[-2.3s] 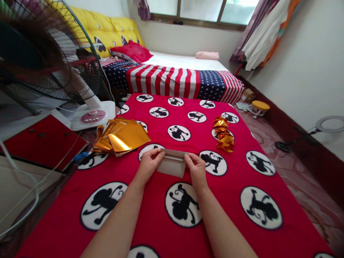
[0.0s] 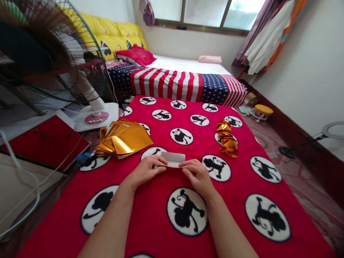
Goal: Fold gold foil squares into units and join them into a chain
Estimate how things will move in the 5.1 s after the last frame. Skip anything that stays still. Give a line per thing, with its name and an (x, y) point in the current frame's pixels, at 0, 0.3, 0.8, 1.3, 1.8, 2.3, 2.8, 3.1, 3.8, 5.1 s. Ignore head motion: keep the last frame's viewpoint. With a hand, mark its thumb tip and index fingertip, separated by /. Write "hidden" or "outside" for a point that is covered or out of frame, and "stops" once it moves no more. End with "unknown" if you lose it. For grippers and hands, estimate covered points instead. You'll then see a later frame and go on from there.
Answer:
left hand: (167, 168)/(170, 171) (166, 164)/(166, 167) (163, 163)/(164, 166) (164, 162)/(164, 164) (163, 162)/(163, 164) (164, 162)/(162, 156) (164, 164)/(160, 161) (163, 165)/(160, 160) (162, 163)/(160, 158) (166, 160)/(161, 158)
right hand: (183, 169)/(180, 172) (183, 165)/(183, 169) (183, 166)/(184, 169) (185, 164)/(185, 168) (185, 164)/(185, 168) (185, 165)/(185, 168) (185, 164)/(185, 168) (185, 165)/(185, 168) (185, 164)/(185, 166) (183, 161)/(183, 163)

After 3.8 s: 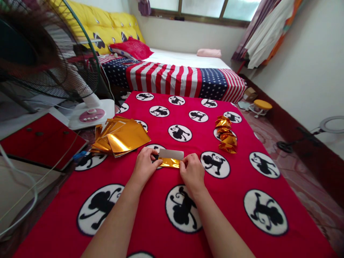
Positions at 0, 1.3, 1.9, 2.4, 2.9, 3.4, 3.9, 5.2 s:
left hand: (160, 160)/(158, 155) (164, 157)/(158, 156) (164, 159)/(163, 154) (164, 159)/(167, 159) (169, 162)/(167, 160) (164, 163)/(167, 159) (161, 163)/(167, 159) (166, 162)/(166, 159)
right hand: (184, 161)/(184, 164) (182, 159)/(181, 160) (185, 160)/(184, 162) (184, 160)/(180, 161) (174, 163)/(180, 161) (183, 165)/(180, 161) (187, 166)/(180, 161) (188, 165)/(183, 159)

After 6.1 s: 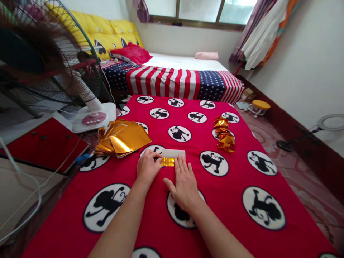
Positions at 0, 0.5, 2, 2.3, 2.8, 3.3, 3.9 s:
left hand: (160, 158)/(161, 158) (190, 169)/(191, 151) (172, 163)/(180, 154) (172, 162)/(178, 155) (176, 165)/(178, 159) (172, 160)/(176, 159) (169, 165)/(172, 164)
right hand: (165, 178)/(175, 160) (167, 181)/(170, 160) (187, 169)/(184, 155) (186, 161)/(188, 152) (186, 159)/(186, 154) (187, 164)/(182, 155) (181, 164)/(178, 166)

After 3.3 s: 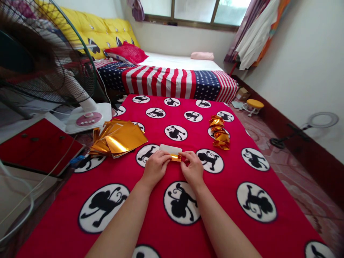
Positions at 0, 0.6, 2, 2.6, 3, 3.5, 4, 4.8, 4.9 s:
left hand: (169, 159)/(173, 158) (166, 164)/(168, 163) (167, 164)/(166, 166) (166, 162)/(166, 166) (166, 161)/(165, 163) (166, 160)/(165, 164) (166, 160)/(165, 164) (164, 160)/(167, 162) (164, 161)/(167, 162)
right hand: (184, 162)/(178, 154) (177, 163)/(175, 165) (177, 165)/(173, 165) (174, 166)/(174, 166) (174, 165)/(175, 167) (174, 165)/(175, 167) (174, 165)/(175, 167) (172, 164)/(170, 163) (171, 163)/(170, 162)

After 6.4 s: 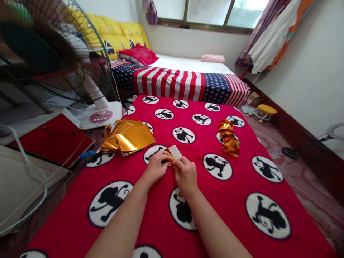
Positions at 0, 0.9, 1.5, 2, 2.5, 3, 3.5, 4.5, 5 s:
gold foil sheet with white backing: (174, 155) (170, 158) (172, 163) (173, 164) (174, 163) (175, 161) stops
left hand: (169, 161)/(174, 162) (168, 164)/(167, 160) (165, 163)/(173, 158) (169, 165)/(179, 158) (170, 166)/(179, 164) (170, 168)/(179, 170) (174, 170)/(177, 171) (175, 172)/(176, 173) (173, 173)/(176, 174)
right hand: (175, 164)/(172, 166) (182, 163)/(178, 161) (184, 163)/(177, 160) (183, 162)/(176, 156) (184, 166)/(177, 157) (186, 170)/(179, 169) (185, 171)/(178, 168) (181, 168)/(179, 168) (179, 170)/(178, 171)

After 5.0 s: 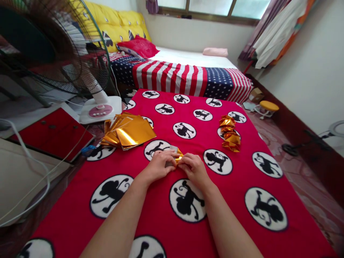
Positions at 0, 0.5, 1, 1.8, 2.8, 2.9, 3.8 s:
left hand: (174, 168)/(177, 168) (174, 167)/(177, 161) (172, 167)/(176, 161) (176, 166)/(175, 161) (176, 167)/(178, 167) (176, 168)/(178, 166) (174, 164)/(180, 162)

